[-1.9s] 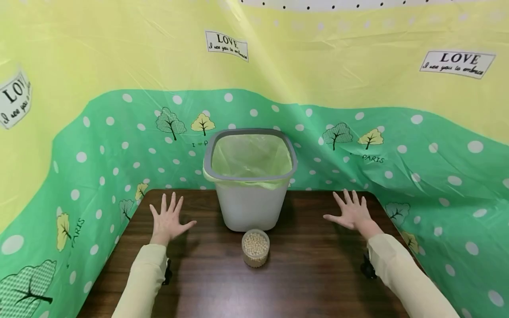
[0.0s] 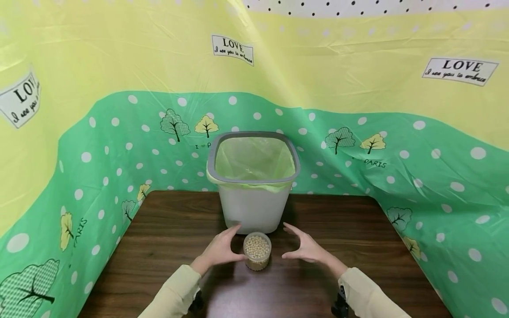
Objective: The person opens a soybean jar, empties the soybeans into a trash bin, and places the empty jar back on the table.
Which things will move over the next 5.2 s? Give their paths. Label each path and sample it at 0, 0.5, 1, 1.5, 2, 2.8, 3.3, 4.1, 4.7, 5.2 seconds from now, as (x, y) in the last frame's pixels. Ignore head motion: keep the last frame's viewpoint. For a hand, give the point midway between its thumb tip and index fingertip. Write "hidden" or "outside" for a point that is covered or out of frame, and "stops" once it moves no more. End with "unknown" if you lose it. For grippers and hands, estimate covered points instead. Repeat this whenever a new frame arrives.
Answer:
clear plastic jar: (257, 253) (257, 253) (257, 251) (256, 248) (259, 234) (262, 236) (264, 238) (266, 236) (269, 237) (267, 233)
round translucent jar lid: (257, 246) (257, 246) (257, 246) (256, 241) (256, 226) (258, 228) (260, 233) (263, 227) stops
soybeans: (257, 251) (257, 251) (257, 250) (256, 245) (258, 231) (260, 233) (262, 236) (265, 232) stops
left hand: (252, 242) (260, 245) (263, 249) (261, 244) (258, 228) (260, 229) (263, 234) (260, 225) stops
right hand: (291, 241) (276, 251) (268, 252) (265, 248) (267, 228) (269, 232) (272, 235) (275, 230) stops

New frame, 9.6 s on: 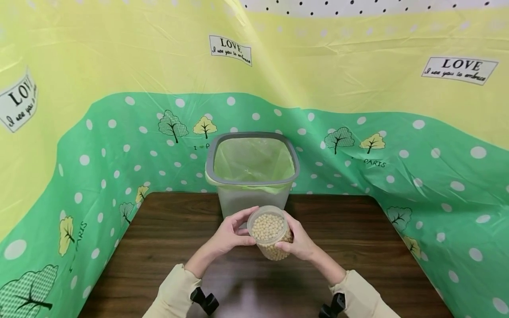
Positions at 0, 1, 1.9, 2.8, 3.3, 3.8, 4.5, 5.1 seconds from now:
clear plastic jar: (270, 235) (271, 237) (273, 235) (280, 236) (283, 236) (284, 238) (285, 241) (285, 242)
round translucent jar lid: (267, 225) (269, 226) (256, 215) (230, 218) (214, 225) (200, 233) (199, 249) (204, 261)
soybeans: (270, 231) (270, 234) (272, 231) (279, 231) (282, 232) (283, 233) stops
left hand: (265, 224) (267, 225) (258, 216) (229, 221) (214, 226) (201, 235) (200, 250) (207, 262)
right hand: (279, 228) (278, 230) (279, 228) (288, 228) (290, 229) (293, 231) (293, 233) (294, 235)

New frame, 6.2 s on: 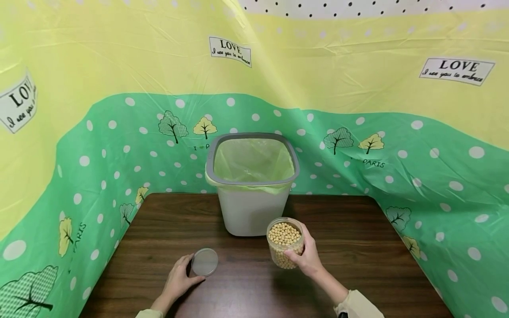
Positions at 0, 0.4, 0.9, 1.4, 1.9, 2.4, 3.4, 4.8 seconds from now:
clear plastic jar: (285, 243) (287, 243) (287, 242) (285, 241) (282, 242) (283, 239) (306, 159) (289, 147)
soybeans: (285, 238) (286, 239) (287, 237) (284, 237) (282, 237) (283, 235) (304, 157) (283, 149)
left hand: (205, 267) (203, 260) (191, 221) (201, 175) unknown
right hand: (294, 236) (296, 236) (296, 234) (294, 234) (292, 234) (292, 231) (313, 152) (294, 146)

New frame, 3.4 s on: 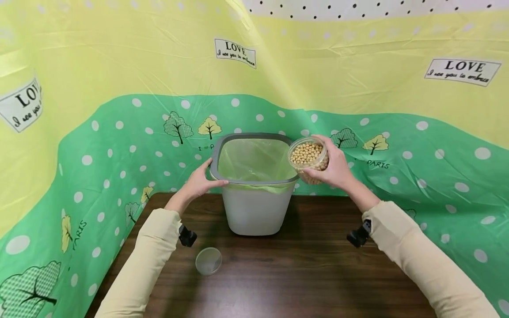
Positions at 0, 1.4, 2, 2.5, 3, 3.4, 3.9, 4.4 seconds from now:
clear plastic jar: (309, 159) (293, 148) (293, 149) (293, 149) (294, 148) (294, 149) (293, 146) (293, 144)
soybeans: (308, 157) (287, 149) (285, 152) stops
right hand: (316, 152) (298, 146) (296, 148) (295, 149) (297, 150) (299, 152) (296, 151) (294, 149)

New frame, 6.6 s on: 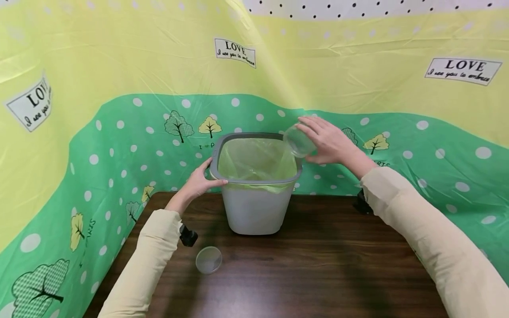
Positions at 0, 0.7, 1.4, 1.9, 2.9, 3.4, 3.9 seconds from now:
clear plastic jar: (303, 139) (324, 154) (332, 188) (332, 210) (324, 237) (326, 241) (326, 243)
right hand: (309, 142) (332, 154) (342, 184) (344, 204) (334, 232) (336, 238) (337, 241)

